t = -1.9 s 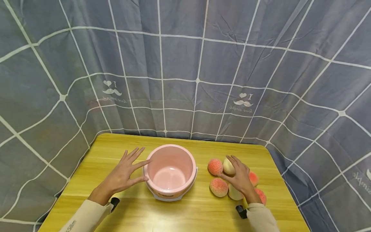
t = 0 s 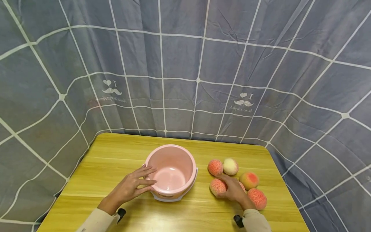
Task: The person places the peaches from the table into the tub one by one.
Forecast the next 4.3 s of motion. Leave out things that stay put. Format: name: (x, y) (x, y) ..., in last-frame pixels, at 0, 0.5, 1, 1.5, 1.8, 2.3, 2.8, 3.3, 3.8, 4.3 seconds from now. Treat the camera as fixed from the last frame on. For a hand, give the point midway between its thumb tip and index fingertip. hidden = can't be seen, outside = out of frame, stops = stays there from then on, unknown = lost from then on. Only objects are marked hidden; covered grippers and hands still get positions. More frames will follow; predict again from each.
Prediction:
orange-red and cream speckled peach: (218, 188) (218, 187) (219, 187) (218, 186) (217, 184) (218, 178) (216, 172) (213, 164) (206, 157) (194, 156)
right hand: (214, 186) (215, 187) (215, 187) (215, 186) (214, 183) (215, 176) (213, 170) (211, 162) (204, 155) (192, 153)

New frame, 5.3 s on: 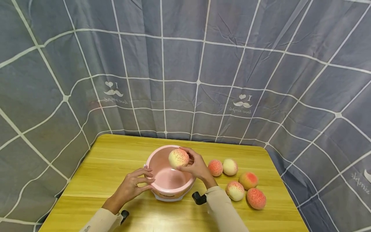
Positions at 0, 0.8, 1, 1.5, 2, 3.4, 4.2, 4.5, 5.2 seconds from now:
orange-red and cream speckled peach: (179, 159) (174, 175) stops
right hand: (176, 158) (176, 157) (177, 158) (178, 157) (183, 158) (203, 163) (218, 168) (220, 170) (227, 174)

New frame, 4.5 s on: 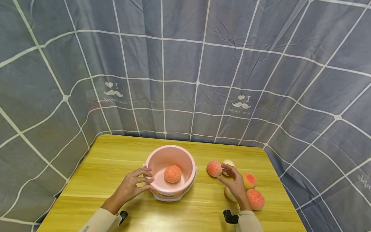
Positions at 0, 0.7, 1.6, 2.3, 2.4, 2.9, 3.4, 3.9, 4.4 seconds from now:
pale yellow peach with red blush: (231, 193) (231, 193) (234, 190) (232, 189) (232, 189) (231, 189) (230, 189) (225, 189) (217, 186)
right hand: (219, 171) (226, 175) (229, 182) (229, 185) (229, 186) (228, 186) (226, 185) (222, 186) (214, 182)

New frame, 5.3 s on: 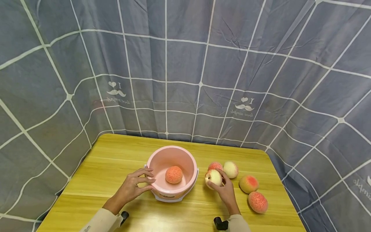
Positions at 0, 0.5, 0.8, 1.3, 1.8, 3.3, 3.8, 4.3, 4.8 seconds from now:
pale yellow peach with red blush: (213, 179) (212, 174) (212, 173) (210, 168) (210, 164) (192, 162) (186, 165) (182, 169) (180, 173)
right hand: (211, 175) (209, 171) (208, 169) (208, 164) (206, 161) (188, 159) (181, 163) (177, 167) (176, 168)

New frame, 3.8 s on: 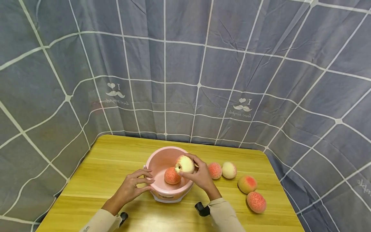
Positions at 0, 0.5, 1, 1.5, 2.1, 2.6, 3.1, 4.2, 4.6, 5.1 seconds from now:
pale yellow peach with red blush: (185, 166) (180, 169) (179, 173) (169, 185) stops
right hand: (180, 164) (176, 168) (175, 168) (177, 167) (180, 166) (185, 166) (191, 164) (203, 164) (207, 163) (210, 165)

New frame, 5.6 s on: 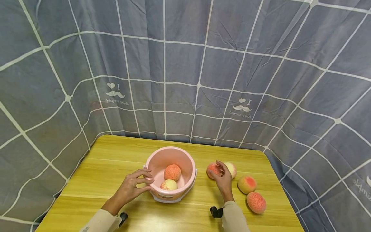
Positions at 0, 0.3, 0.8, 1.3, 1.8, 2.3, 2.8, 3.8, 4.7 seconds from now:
pink-red peach: (213, 171) (213, 171) (214, 171) (213, 171) (213, 172) (212, 172) (212, 172) (209, 172) (207, 165)

